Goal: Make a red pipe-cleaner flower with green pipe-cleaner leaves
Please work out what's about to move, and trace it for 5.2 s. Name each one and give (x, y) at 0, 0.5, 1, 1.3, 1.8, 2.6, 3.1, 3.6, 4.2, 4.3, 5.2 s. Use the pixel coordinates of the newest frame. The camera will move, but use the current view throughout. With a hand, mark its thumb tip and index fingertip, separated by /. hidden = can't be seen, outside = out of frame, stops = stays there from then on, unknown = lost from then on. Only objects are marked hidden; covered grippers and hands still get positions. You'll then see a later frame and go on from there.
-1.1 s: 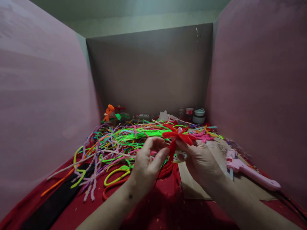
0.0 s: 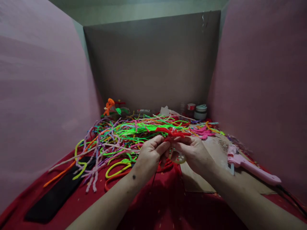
left hand: (171, 142)/(167, 151) (171, 141)/(167, 150) (170, 142)/(169, 148) (173, 143)/(169, 153) (173, 142)/(168, 152) (176, 149)/(170, 152) (173, 143)/(170, 151) (171, 143)/(172, 154) (172, 142)/(168, 152) (171, 141)/(167, 152) (174, 143)/(170, 149)
right hand: (171, 144)/(168, 143) (172, 142)/(171, 138) (172, 142)/(170, 144) (173, 142)/(172, 140) (170, 143)/(171, 139) (173, 141)/(171, 138) (172, 142)/(172, 137) (174, 142)/(172, 140) (173, 139)/(168, 139) (173, 140)/(166, 138) (174, 141)/(169, 136)

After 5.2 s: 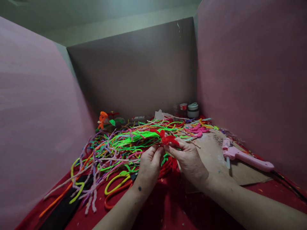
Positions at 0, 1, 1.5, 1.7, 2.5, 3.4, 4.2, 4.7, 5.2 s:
left hand: (166, 148)/(165, 154) (164, 149)/(165, 159) (165, 153)/(165, 154) (164, 153)/(165, 159) (166, 150)/(166, 159) (167, 149)/(166, 155) (167, 149)/(165, 161) (163, 148)/(162, 155) (165, 153)/(165, 158)
right hand: (166, 146)/(161, 142) (167, 146)/(164, 149) (165, 146)/(163, 142) (165, 146)/(161, 142) (165, 149)/(166, 149) (166, 144)/(161, 144) (166, 146)/(165, 147) stops

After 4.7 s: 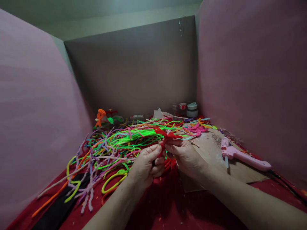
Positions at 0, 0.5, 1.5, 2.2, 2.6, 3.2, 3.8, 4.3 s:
left hand: (162, 146)/(162, 153) (164, 151)/(164, 157) (161, 145)/(163, 153) (161, 146)/(162, 155) (164, 146)/(161, 156) (166, 148)/(165, 158) (166, 149)/(168, 151) (164, 151)/(165, 160)
right hand: (165, 146)/(163, 142) (164, 145)/(164, 144) (164, 148)/(161, 142) (164, 148)/(161, 142) (164, 146)/(162, 141) (165, 146)/(164, 146) (164, 148)/(163, 144) (164, 150)/(166, 150)

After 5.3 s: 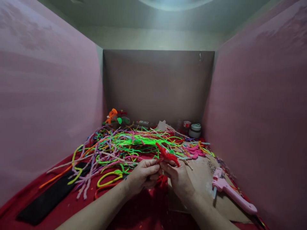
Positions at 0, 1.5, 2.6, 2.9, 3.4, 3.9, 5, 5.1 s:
red pipe-cleaner flower: (166, 155) (168, 152) (166, 165) (165, 161) (166, 159) (172, 150) (169, 154) (168, 152)
left hand: (160, 167)/(161, 173) (161, 166)/(159, 174) (153, 154)/(150, 164) (149, 154)/(153, 171) (161, 173)/(160, 177) (157, 158)/(157, 154) (160, 164)/(161, 169) (161, 163)/(162, 168)
right hand: (161, 163)/(160, 163) (162, 165)/(160, 160) (166, 171)/(159, 177) (168, 169)/(162, 174) (167, 167)/(161, 169) (166, 160)/(166, 157) (163, 162)/(162, 160) (162, 162)/(161, 161)

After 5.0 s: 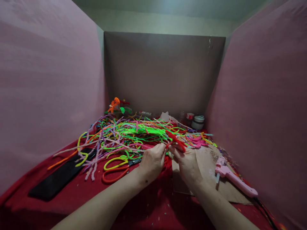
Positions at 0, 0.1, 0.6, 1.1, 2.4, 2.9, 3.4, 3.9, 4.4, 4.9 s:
left hand: (166, 149)/(167, 155) (167, 148)/(168, 154) (168, 147)/(166, 155) (170, 153)/(168, 154) (169, 149)/(167, 156) (169, 147)/(169, 154) (169, 148)/(170, 151) (170, 147)/(167, 153) (175, 160)/(176, 156) (171, 157)/(173, 152)

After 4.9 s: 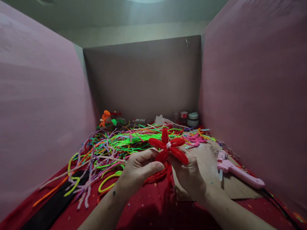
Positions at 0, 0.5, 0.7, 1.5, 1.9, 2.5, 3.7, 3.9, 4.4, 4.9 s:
red pipe-cleaner flower: (168, 146) (173, 137) (171, 140) (171, 146) (166, 141) (167, 143) (167, 146) (165, 147) (166, 146) (168, 144)
left hand: (164, 165)/(167, 158) (165, 159)/(165, 150) (168, 160)/(165, 151) (162, 158)/(164, 162) (162, 154)/(161, 162) (164, 157)/(164, 163) (158, 160)/(166, 168) (171, 164)/(168, 177) (166, 167)/(167, 167) (153, 147)/(152, 157)
right hand: (166, 153)/(164, 150) (169, 148)/(170, 146) (166, 152)/(166, 149) (165, 151)/(165, 150) (163, 153)/(162, 151) (164, 153)/(160, 151) (172, 152)/(167, 152) (169, 155)/(165, 157) (170, 154)/(166, 155) (168, 154)/(168, 149)

